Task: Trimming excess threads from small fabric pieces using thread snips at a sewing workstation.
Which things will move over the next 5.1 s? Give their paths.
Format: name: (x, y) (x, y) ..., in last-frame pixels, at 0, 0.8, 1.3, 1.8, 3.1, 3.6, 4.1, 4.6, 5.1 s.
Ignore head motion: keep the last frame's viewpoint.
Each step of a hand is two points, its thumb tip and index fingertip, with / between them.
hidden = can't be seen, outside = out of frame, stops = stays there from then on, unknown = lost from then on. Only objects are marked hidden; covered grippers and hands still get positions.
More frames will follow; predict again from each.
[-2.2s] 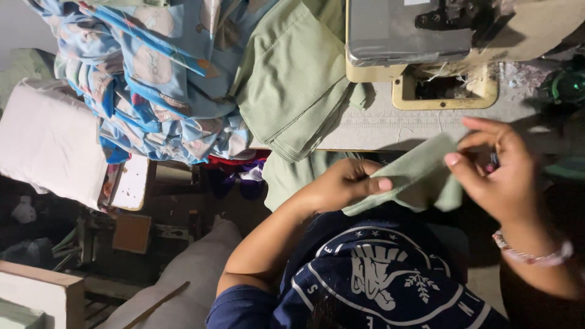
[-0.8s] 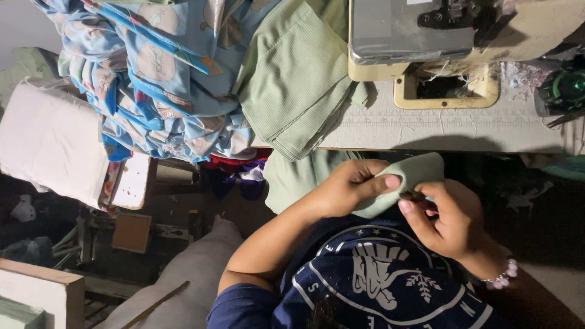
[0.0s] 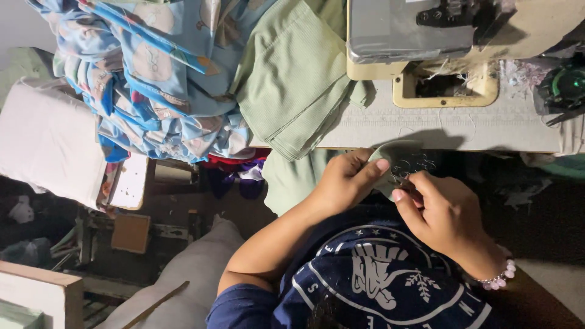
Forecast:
thread snips: (409, 188) (407, 186) (406, 185) (439, 195) (424, 219) (498, 158) (471, 178) (497, 163) (408, 186)
light green fabric piece: (391, 164) (391, 163) (391, 162) (392, 164) (397, 170) (415, 152) (394, 168) (363, 164) (369, 166)
left hand: (385, 162)/(363, 179) (387, 165)/(369, 181) (388, 165)/(373, 180) (386, 161)/(380, 172) (413, 149)/(388, 169) (389, 159)/(386, 151) (394, 173)/(378, 179) (342, 161)/(350, 153) (387, 185)/(366, 162)
right hand: (397, 193)/(410, 191) (397, 192)/(412, 199) (398, 189)/(410, 194) (407, 191)/(415, 183) (415, 199)/(425, 206) (465, 164)/(467, 166) (450, 169)/(443, 183) (472, 157)/(464, 164) (384, 186)/(394, 182)

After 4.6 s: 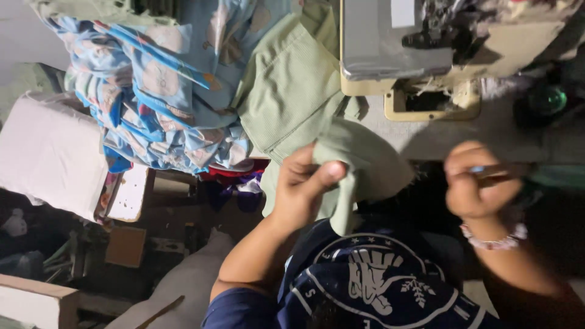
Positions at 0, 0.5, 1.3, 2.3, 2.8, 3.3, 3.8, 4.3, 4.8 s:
thread snips: (484, 171) (402, 194) (363, 203) (393, 197) (469, 182) (413, 184) (406, 185) (404, 183) (445, 169)
light green fabric piece: (358, 169) (363, 174) (317, 191) (287, 189) stops
light green fabric piece: (290, 90) (290, 90) (290, 90) (290, 90) (400, 201) (381, 173) (380, 171) (396, 173) (395, 174)
left hand: (339, 168)/(347, 160) (382, 191)/(361, 170) (310, 191)/(307, 182) (264, 37)/(259, 34) (389, 193)/(388, 166) (375, 158)/(364, 173) (375, 161)/(362, 177) (387, 167)/(383, 175) (395, 186)/(390, 183)
right hand: (461, 166)/(454, 172) (379, 193)/(389, 189) (365, 214)/(375, 218) (380, 199)/(377, 185) (423, 180)/(426, 172) (400, 190)/(410, 179) (396, 188)/(405, 184) (401, 185)/(401, 183) (408, 180)/(402, 164)

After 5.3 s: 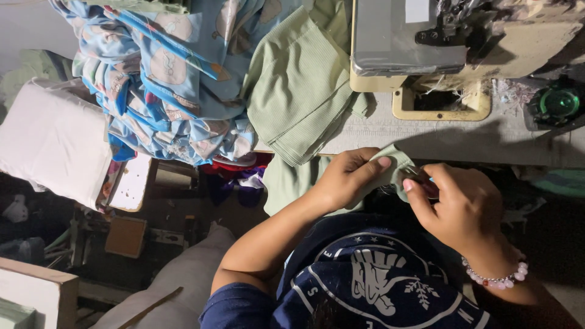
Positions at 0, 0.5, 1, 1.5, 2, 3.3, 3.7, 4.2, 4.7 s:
thread snips: (422, 181) (420, 181) (456, 210) (434, 197) (459, 174) (417, 186) (446, 233) (437, 186) (449, 195)
light green fabric piece: (393, 168) (392, 170) (428, 192) (404, 188) (394, 184) (395, 179) (388, 160) (392, 160) (391, 193)
left hand: (389, 160)/(377, 178) (390, 164)/(374, 183) (421, 185)/(417, 197) (420, 172)/(412, 185) (411, 174)/(397, 180) (399, 167)/(383, 184) (392, 152)/(385, 169) (398, 164)/(379, 175) (412, 172)/(390, 189)
right hand: (412, 180)/(426, 176) (408, 182)/(422, 178) (429, 204)/(450, 223) (419, 196)/(436, 190) (426, 174)/(425, 182) (409, 187)/(419, 183) (415, 219)/(432, 212) (412, 181)/(410, 187) (422, 193)/(419, 203)

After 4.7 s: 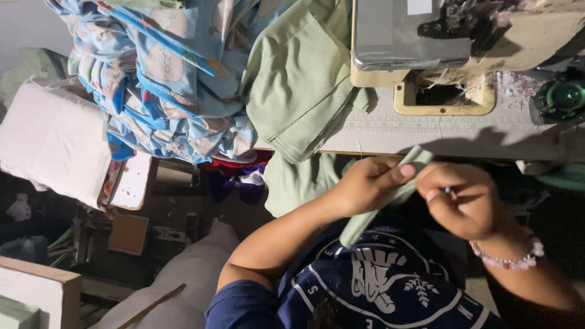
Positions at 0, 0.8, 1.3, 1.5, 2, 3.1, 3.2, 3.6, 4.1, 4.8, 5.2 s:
thread snips: (451, 193) (481, 185) (579, 141) (491, 152) (460, 170) (406, 191) (406, 192) (405, 191) (416, 213) (417, 189) (419, 188)
light green fabric piece: (391, 190) (403, 183) (366, 194) (386, 190) (384, 186) (376, 180) (376, 180) (377, 180) (398, 191) (391, 177) (390, 173)
left hand: (413, 169)/(390, 186) (395, 210)/(396, 200) (357, 217)/(357, 212) (361, 210)/(365, 209) (362, 204)/(361, 205) (377, 179)/(363, 193) (378, 179)/(364, 193) (378, 179)/(367, 193) (392, 187)/(374, 201) (384, 170)/(383, 184) (385, 172)/(380, 187)
right hand: (423, 191)/(420, 200) (440, 180)/(433, 188) (540, 134)/(531, 135) (479, 150)/(457, 152) (441, 186)/(432, 153) (401, 200)/(411, 186) (401, 200)/(410, 187) (400, 199)/(410, 189) (401, 210)/(412, 205) (410, 196)/(419, 186) (411, 192)/(420, 186)

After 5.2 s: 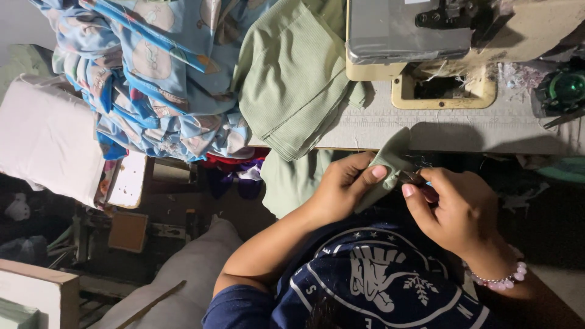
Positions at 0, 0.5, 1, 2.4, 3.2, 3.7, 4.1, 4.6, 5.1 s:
thread snips: (418, 183) (420, 189) (433, 190) (418, 191) (415, 195) (448, 285) (427, 194) (438, 191) (466, 174)
light green fabric piece: (388, 168) (393, 176) (387, 170) (391, 175) (389, 180) (394, 188) (386, 173) (387, 181) (398, 189)
left hand: (382, 167)/(378, 182) (390, 171)/(378, 187) (388, 169)/(376, 184) (384, 174)/(373, 187) (391, 181)/(384, 192) (392, 167)/(380, 183) (388, 170)/(383, 179) (395, 180)/(380, 187) (397, 223)/(403, 195)
right hand: (410, 187)/(418, 180) (411, 194)/(417, 186) (407, 181)/(407, 165) (409, 194)/(421, 183) (403, 198)/(412, 191) (416, 248)/(446, 257) (402, 189)/(405, 178) (414, 190)/(409, 199) (441, 181)/(430, 187)

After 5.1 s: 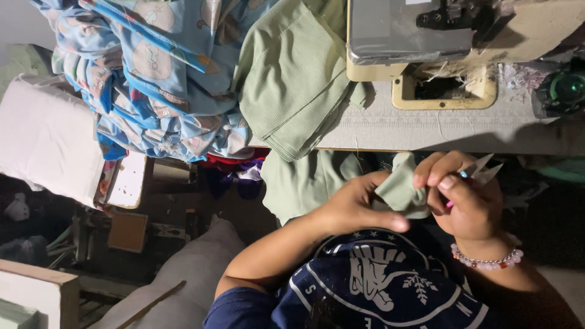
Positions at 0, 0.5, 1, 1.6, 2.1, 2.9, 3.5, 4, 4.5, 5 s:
thread snips: (470, 174) (465, 185) (444, 218) (434, 191) (356, 196) (402, 190) (468, 155) (398, 183) stops
light green fabric piece: (402, 188) (402, 186) (394, 188) (369, 198) (312, 181) (287, 182) stops
light green fabric piece: (292, 78) (292, 78) (292, 78) (292, 78) (292, 78) (303, 79) (379, 161) (380, 161) (383, 162) (385, 164)
left hand: (400, 223)/(405, 194) (399, 195)/(396, 191) (390, 196)/(389, 188) (352, 203)/(348, 182) (284, 208)/(284, 204) (292, 44)/(292, 37) (376, 151)/(364, 166) (383, 150)/(371, 165) (387, 149)/(378, 163) (389, 149)/(383, 160)
right hand: (444, 181)/(433, 187) (438, 189)/(430, 197) (433, 198)/(430, 212) (403, 195)/(411, 190) (356, 200)/(349, 190) (386, 192)/(386, 175) (429, 157)/(447, 136) (389, 189)/(399, 180) stops

